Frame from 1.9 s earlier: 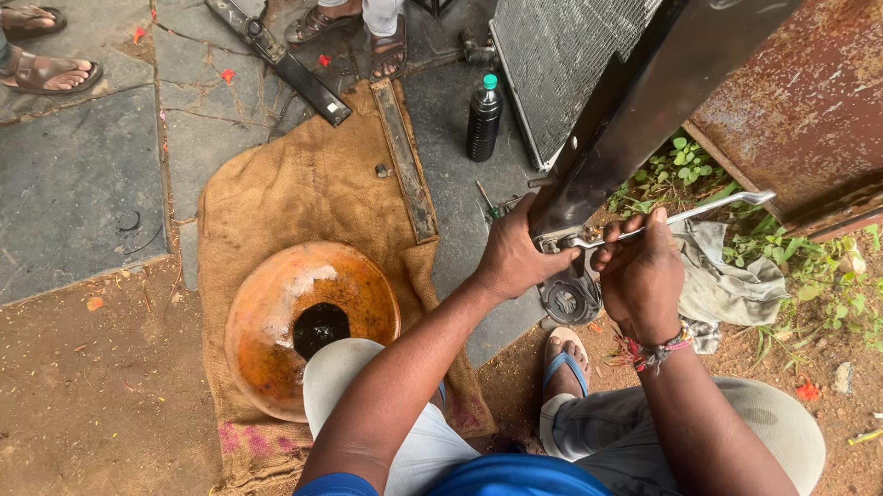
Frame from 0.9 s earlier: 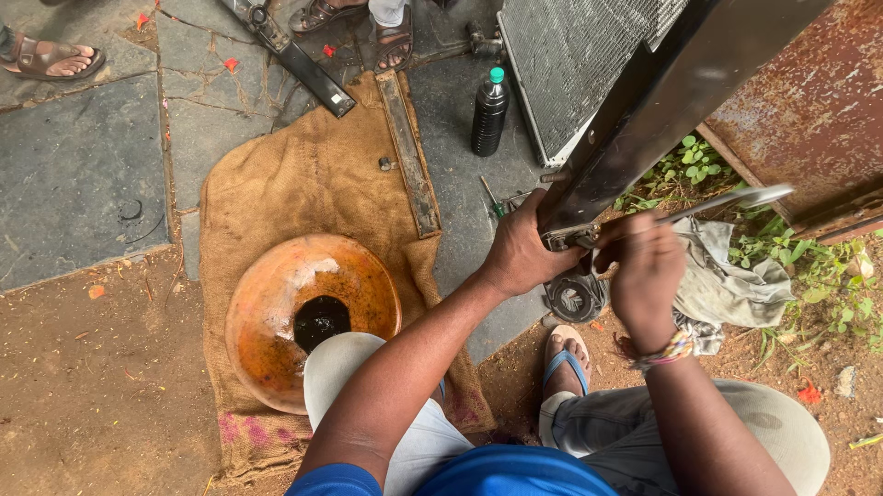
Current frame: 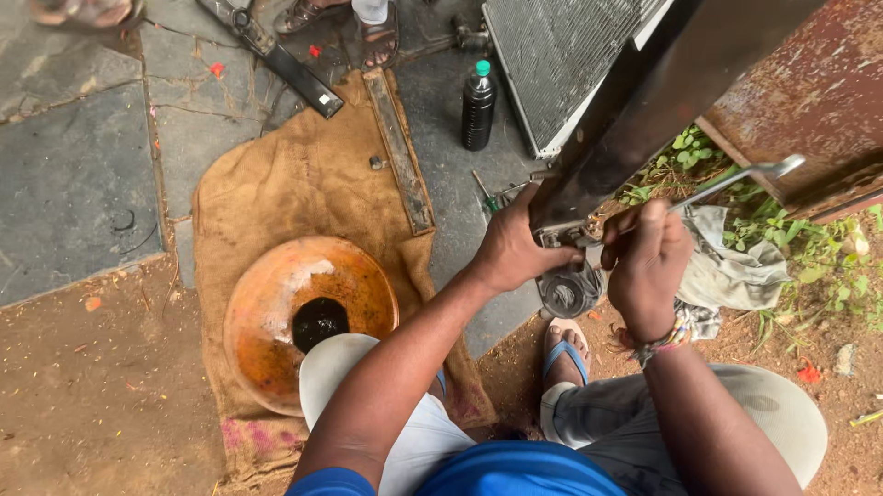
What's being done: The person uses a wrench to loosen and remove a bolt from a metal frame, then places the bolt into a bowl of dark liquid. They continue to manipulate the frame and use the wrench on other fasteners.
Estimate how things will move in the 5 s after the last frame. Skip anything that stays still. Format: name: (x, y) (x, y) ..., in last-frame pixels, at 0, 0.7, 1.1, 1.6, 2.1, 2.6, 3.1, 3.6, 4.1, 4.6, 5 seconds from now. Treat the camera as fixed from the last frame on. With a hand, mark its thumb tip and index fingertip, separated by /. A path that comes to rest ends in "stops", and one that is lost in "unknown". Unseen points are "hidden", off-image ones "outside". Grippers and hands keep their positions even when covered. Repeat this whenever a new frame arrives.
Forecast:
silver ring wrench: (687, 203) (672, 235) (673, 208) (671, 210) (632, 219) (707, 201) (649, 212) (662, 203) (547, 222) stops
long black metal frame: (642, 103) (609, 156) (592, 167) (598, 172) (605, 175) (584, 177) (541, 170) (547, 176) (524, 146) (531, 146) (533, 145)
left hand: (584, 257)/(563, 185) (581, 259)/(548, 194) (578, 267)/(553, 192) (569, 245)/(559, 189) (578, 252)/(559, 193) (565, 255)/(548, 189) (543, 196)/(535, 186) (554, 221)/(548, 202) (536, 202)/(528, 186) (539, 196)/(534, 184) (539, 201)/(534, 193)
right hand: (658, 207)/(627, 230) (606, 224)/(595, 240) (666, 205)/(631, 224) (619, 217)/(593, 236) (585, 227)/(577, 247) (666, 202)/(644, 225) (621, 222)/(600, 238) (622, 209)/(620, 216) (548, 225)/(563, 205) (542, 211)/(559, 202) (551, 221)/(561, 204)

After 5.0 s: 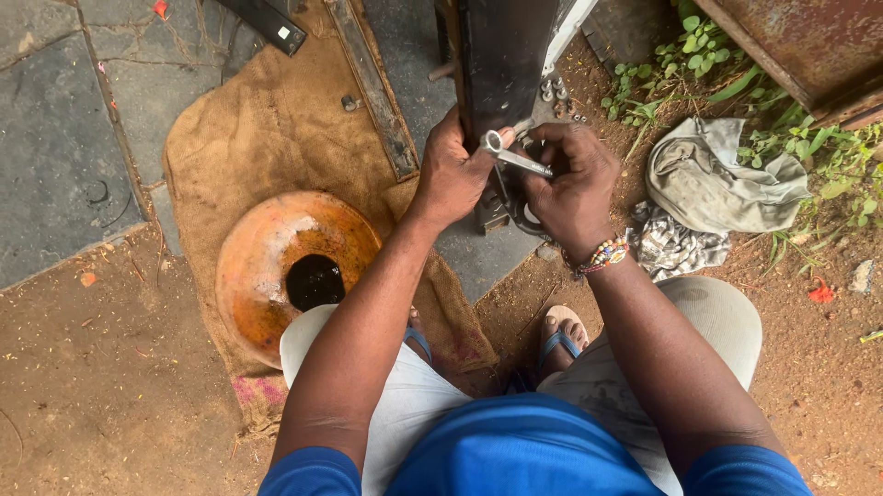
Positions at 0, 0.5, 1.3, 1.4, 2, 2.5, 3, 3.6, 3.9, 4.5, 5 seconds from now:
silver ring wrench: (520, 160) (530, 165) (532, 172) (524, 170) (708, 88) (679, 95) (646, 118) (644, 114) (640, 94) (625, 100) (656, 110)
long black metal frame: (499, 62) (509, 58) (511, 58) (511, 58) (511, 64) (516, 64) (513, 62) (520, 58) (524, 58) (542, 69) (545, 72)
left hand: (510, 134)/(506, 124) (516, 136)/(512, 126) (515, 140)/(510, 129) (518, 139)/(512, 132) (545, 166)/(505, 93) (549, 172)/(510, 88) (542, 165)/(495, 94) (539, 161)/(506, 110) (537, 160)/(505, 112) (547, 165)/(507, 121) (551, 171)/(504, 117)
right hand: (530, 157)/(538, 135) (525, 153)/(545, 140) (521, 154)/(551, 142) (522, 156)/(545, 148) (700, 89)/(663, 114) (670, 97)/(642, 113) (641, 108)/(615, 126) (644, 102)/(618, 119) (583, 111)/(580, 124) (566, 129)/(567, 138) (608, 125)/(596, 140)

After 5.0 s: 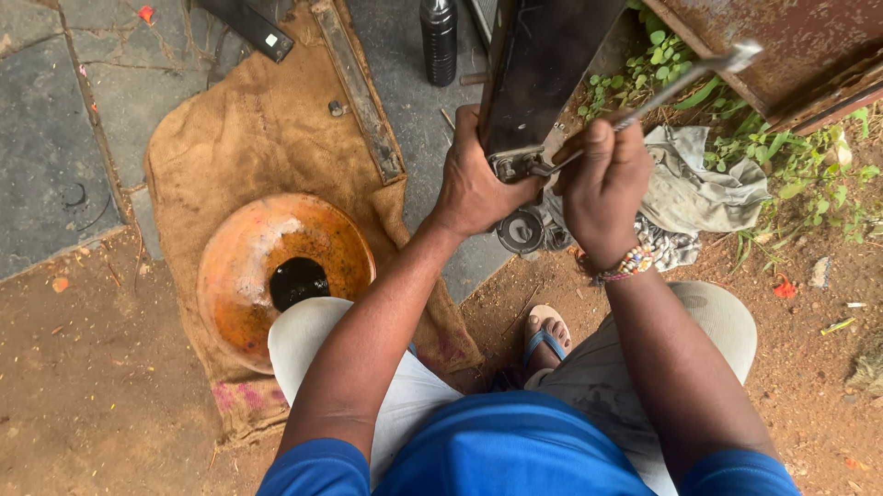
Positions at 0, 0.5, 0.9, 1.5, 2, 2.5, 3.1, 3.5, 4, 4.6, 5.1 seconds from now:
silver ring wrench: (642, 110) (643, 122) (622, 109) (635, 124) (623, 94) (634, 130) (658, 103) (663, 102) (657, 109) (646, 119) (651, 113)
long black metal frame: (538, 74) (529, 67) (539, 73) (539, 60) (546, 66) (549, 63) (549, 57) (560, 61) (560, 69) (545, 64) (551, 61)
right hand: (598, 124)/(586, 139) (636, 112)/(609, 127) (569, 121)/(566, 133) (636, 114)/(608, 130) (575, 114)/(573, 129) (639, 118)/(610, 134) (610, 110)/(592, 125) (623, 112)/(608, 129) (608, 121)/(593, 135) (639, 113)/(612, 129) (636, 108)/(612, 127)

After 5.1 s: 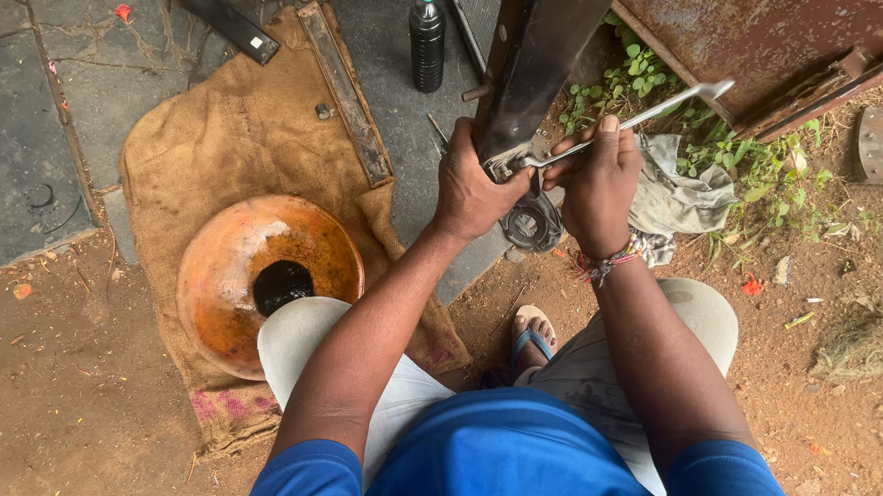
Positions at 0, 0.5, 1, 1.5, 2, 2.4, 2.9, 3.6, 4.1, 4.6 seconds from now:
silver ring wrench: (626, 124) (613, 112) (553, 158) (613, 147) (610, 143) (583, 120) (616, 154) (625, 147) (603, 123) (625, 142)
long black metal frame: (535, 74) (566, 80) (546, 78) (545, 80) (547, 83) (559, 81) (559, 83) (550, 82) (547, 92) (545, 93)
right hand: (613, 119)/(591, 136) (570, 126)/(563, 141) (529, 160)/(537, 171) (613, 137)/(589, 152) (610, 134)/(586, 149) (543, 141)/(540, 151) (620, 140)/(594, 156) (626, 136)/(601, 149) (565, 131)/(561, 148) (629, 126)/(604, 142)

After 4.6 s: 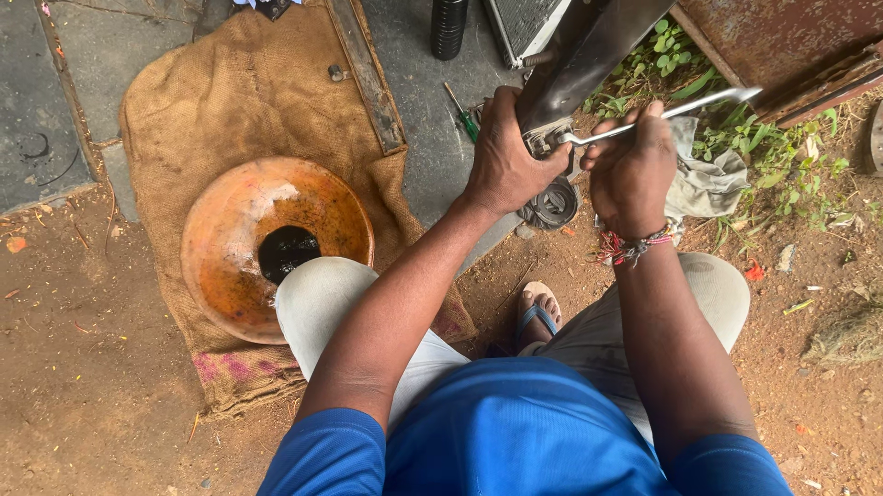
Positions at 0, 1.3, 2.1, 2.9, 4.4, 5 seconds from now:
silver ring wrench: (657, 117) (648, 91) (633, 119) (664, 113) (650, 109) (674, 97)
long black metal frame: (579, 61) (580, 63) (574, 53) (561, 55) (565, 53) (551, 51)
left hand: (562, 147)/(531, 97) (568, 147)/(530, 101) (544, 151)/(534, 83) (563, 146)/(531, 79) (539, 147)/(523, 79) (543, 141)/(523, 84)
right hand: (664, 101)/(635, 116) (613, 101)/(601, 118) (639, 108)/(611, 123) (670, 102)/(638, 116) (639, 95)/(609, 113) (648, 96)/(621, 118)

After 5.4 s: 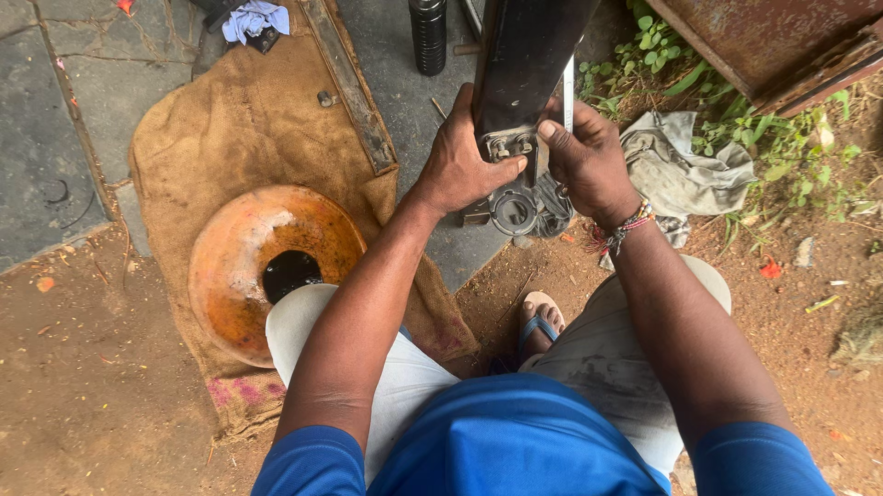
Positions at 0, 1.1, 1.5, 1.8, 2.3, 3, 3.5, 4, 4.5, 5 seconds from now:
silver ring wrench: (568, 94) (573, 107) (565, 115) (564, 118) (560, 120) (559, 118) (564, 116) (565, 111) (554, 87) (554, 92)
left hand: (523, 158)/(498, 91) (513, 149)/(506, 136) (518, 159)/(513, 144) (512, 157)/(500, 153) (509, 160)/(511, 142) (511, 159)/(501, 155) (513, 157)/(504, 147) (521, 166)/(518, 168) (516, 149)/(512, 157) (512, 145)/(521, 154)
right hand: (548, 124)/(546, 105) (541, 131)/(540, 109) (537, 140)/(535, 117) (534, 141)/(533, 120) (535, 142)/(531, 119) (533, 142)/(529, 119) (536, 137)/(534, 117) (535, 134)/(534, 115) (533, 135)/(533, 122) (531, 134)/(529, 122)

